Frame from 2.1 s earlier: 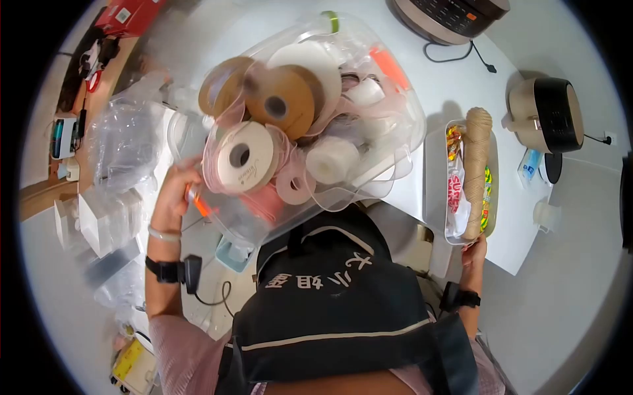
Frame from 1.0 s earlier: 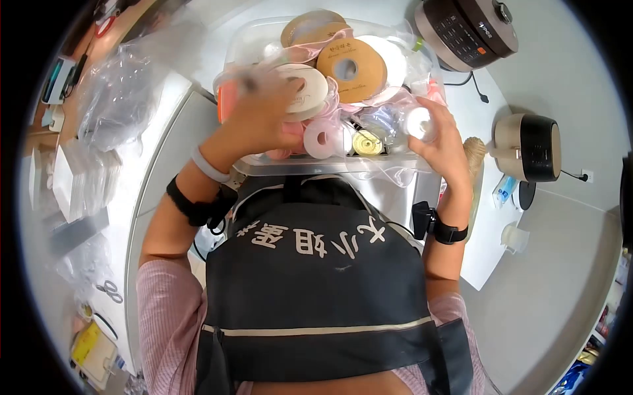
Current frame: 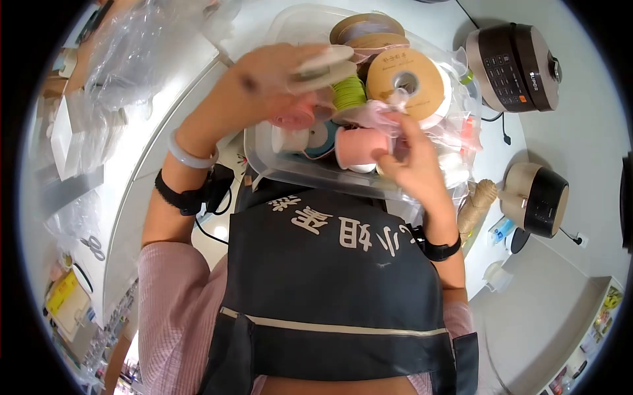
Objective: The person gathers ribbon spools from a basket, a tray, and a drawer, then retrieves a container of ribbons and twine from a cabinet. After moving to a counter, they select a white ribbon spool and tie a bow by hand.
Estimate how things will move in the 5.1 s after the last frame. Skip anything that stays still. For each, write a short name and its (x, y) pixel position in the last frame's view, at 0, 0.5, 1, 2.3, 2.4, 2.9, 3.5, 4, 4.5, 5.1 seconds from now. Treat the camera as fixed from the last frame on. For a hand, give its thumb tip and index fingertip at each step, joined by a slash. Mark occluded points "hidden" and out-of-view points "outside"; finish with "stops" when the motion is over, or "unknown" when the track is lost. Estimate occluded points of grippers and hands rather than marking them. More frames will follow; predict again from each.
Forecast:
large white ribbon spool: (442, 91) (442, 91) (442, 91) (442, 91) (442, 91) (425, 80) (408, 89) (405, 84) stops
cream ribbon spool: (321, 67) (314, 83) (315, 76) (247, 29) (281, 46) (317, 71) hidden hidden hidden hidden
brown cardboard ribbon spool with lettering: (405, 84) (405, 84) (405, 84) (393, 131) (389, 127) (369, 100) stops
brown cardboard ribbon spool with leaf print: (368, 37) (368, 37) (368, 37) (368, 37) (368, 37) (368, 37) (346, 75) (341, 79) stops
pink cord spool: (362, 147) (413, 122) (419, 115) (353, 156) (353, 156) (353, 156) hidden hidden hidden hidden
coral pink ribbon roll: (294, 109) (299, 128) (298, 126) (253, 60) (285, 67) hidden hidden hidden hidden hidden
white satin ribbon roll: hidden hidden hidden hidden hidden hidden (439, 65) (434, 93) (400, 67) (371, 48)
left hand: (302, 95)/(319, 46) (303, 111)/(340, 66) (309, 117)/(343, 50) (229, 78)/(236, 24) (276, 103)/(270, 29) (335, 52)/outside (348, 86)/(368, 54) (342, 81)/(357, 60) (349, 71)/(358, 57) (345, 74)/(352, 57)
right hand: (384, 153)/(389, 115) (448, 127)/(433, 97) (454, 125)/(436, 98) (405, 158)/(418, 155) (403, 162)/(417, 158) (428, 80)/(444, 71) (421, 143)/(429, 117) (443, 114)/(442, 82) (404, 77)/(406, 62) (412, 76)/(410, 54)

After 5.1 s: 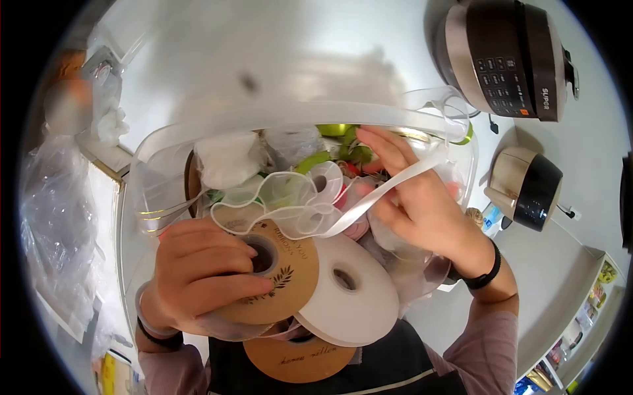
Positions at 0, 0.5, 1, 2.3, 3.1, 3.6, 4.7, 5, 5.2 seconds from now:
brown cardboard ribbon spool with leaf print: (262, 267) (262, 274) (261, 271) (299, 293) (301, 290) (294, 277) (279, 274) (270, 280) (267, 274)
left hand: (263, 304)/(259, 282) (253, 305)/(255, 282) (250, 309)/(259, 288) (260, 334)/(283, 287) (267, 323)/(295, 286) (264, 314)/(292, 286) (256, 310)/(285, 287) (248, 316)/(277, 288) (246, 314)/(276, 282)
right hand: (366, 191)/(361, 141) (333, 214)/(316, 189) (274, 191)/(230, 163) (224, 195)/(184, 169) (253, 218)/(228, 194) (259, 190)/(230, 163) (253, 191)/(241, 177) (248, 202)/(237, 189) (257, 205)/(241, 188)

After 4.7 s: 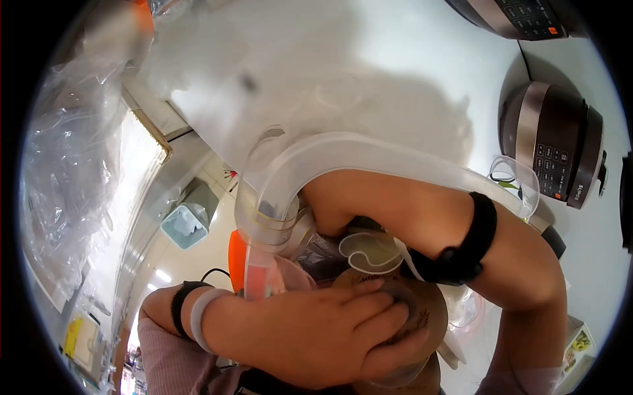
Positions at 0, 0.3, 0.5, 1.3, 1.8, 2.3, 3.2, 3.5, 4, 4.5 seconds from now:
brown cardboard ribbon spool with leaf print: (398, 314) (385, 323) (376, 307) (359, 276) (356, 259) (351, 262) (399, 310) (375, 257) hidden hidden
left hand: (377, 347)/(423, 329) (371, 355)/(422, 330) (375, 353)/(426, 326) (365, 346)/(420, 313) (378, 360)/(420, 325) (371, 364)/(404, 330) (384, 360)/(438, 338) (389, 343)/(462, 301) (517, 308)/(535, 268) (503, 258)/(503, 222)
right hand: (362, 221)/(351, 202) (344, 227)/(331, 209) (354, 233)/(337, 209) (352, 240)/(338, 218) (358, 239)/(349, 220) (373, 252)/(347, 211) (540, 265)/(550, 240) (524, 257)/(535, 241) (471, 257)/(494, 229) (464, 270)/(488, 229)

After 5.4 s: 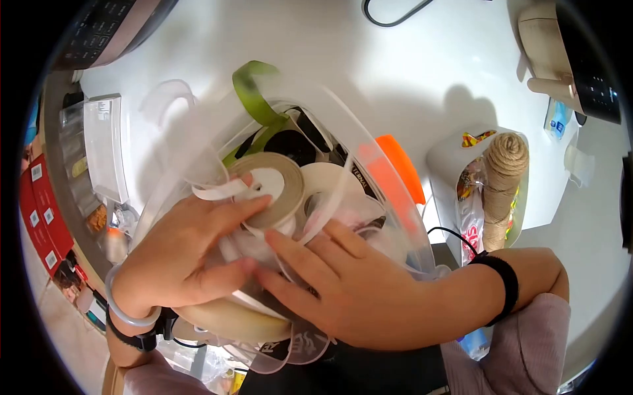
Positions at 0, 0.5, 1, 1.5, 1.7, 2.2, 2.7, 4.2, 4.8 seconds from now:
clear plastic ribbon bin with orange latches: (287, 217) (287, 217) (287, 217) (287, 217) (269, 218) (260, 224) (243, 252) (252, 230) (273, 243)
large white ribbon spool: (235, 318) (242, 284) (248, 258) (205, 219) stops
left hand: (239, 270)/(256, 197) (271, 351)/(306, 321) (253, 340)/(279, 350) (299, 326)/(327, 323) (292, 299)/(326, 293) outside (203, 349)/(191, 344) (231, 330)/(206, 329) (242, 339)/(237, 329)
right hand: (307, 301)/(275, 262) (380, 328)/(365, 289) (350, 293)/(371, 233) (427, 323)/(441, 303) (408, 317)/(416, 299) (375, 327)/(385, 300) (257, 378)/(244, 377) (336, 337)/(341, 331) (334, 322)/(354, 314)

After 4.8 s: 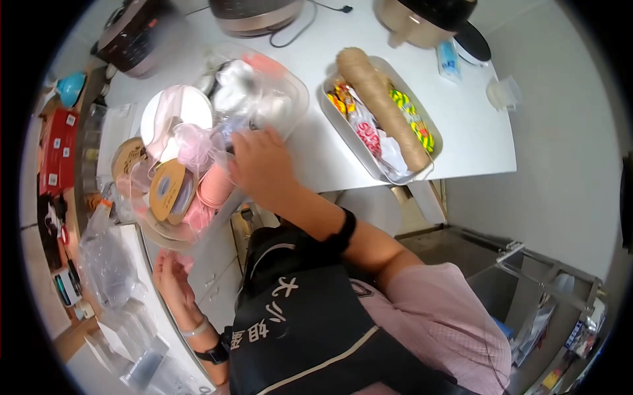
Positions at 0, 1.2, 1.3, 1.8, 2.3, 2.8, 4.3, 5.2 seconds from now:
clear plastic ribbon bin with orange latches: (210, 148) (252, 146) stops
large white ribbon spool: (177, 120) (177, 120) (177, 120) (177, 120) (177, 120) (177, 120) (267, 99) (548, 265)
brown cardboard ribbon spool with leaf print: (133, 166) (133, 166) (133, 166) (133, 166) (212, 171) (184, 196) (191, 184) hidden
left hand: (169, 248)/(169, 241) (218, 315)/(216, 300) (217, 317)/(216, 302) (213, 312)/(212, 298) (209, 309)/(208, 297) (181, 259)/(166, 241) (199, 201)/(167, 158) (286, 283)/(290, 262)
right hand: (231, 159)/(238, 129) (171, 210)/(184, 171) (164, 210)/(178, 170) (165, 240)/(164, 196) (219, 180)/(202, 152) (197, 174)/(192, 141) (276, 82)/(292, 65) (552, 275)/(560, 264)

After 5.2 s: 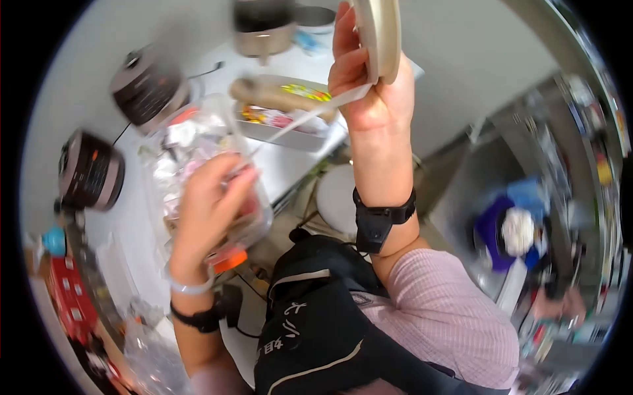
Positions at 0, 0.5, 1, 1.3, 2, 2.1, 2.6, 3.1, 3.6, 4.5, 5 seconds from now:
large white ribbon spool: (379, 35) (439, 262) (481, 306) (496, 298) (497, 273) stops
left hand: (244, 174)/(242, 164) (412, 367)/(388, 357) (533, 253)/(533, 259) (540, 258)/(535, 257) (519, 298)/(516, 299) (519, 299)/(518, 299) (530, 302)/(532, 299) (542, 298)/(538, 299) (550, 288)/(547, 291) stops
right hand: (375, 30)/(359, 20) (461, 262)/(455, 256) (494, 306)/(490, 304) (507, 296)/(503, 295) (499, 281)/(499, 282) (505, 287)/(506, 287) (531, 302)/(532, 298) (550, 295)/(545, 299) (532, 296)/(531, 294) (522, 299)/(525, 294) (545, 290)/(541, 290)

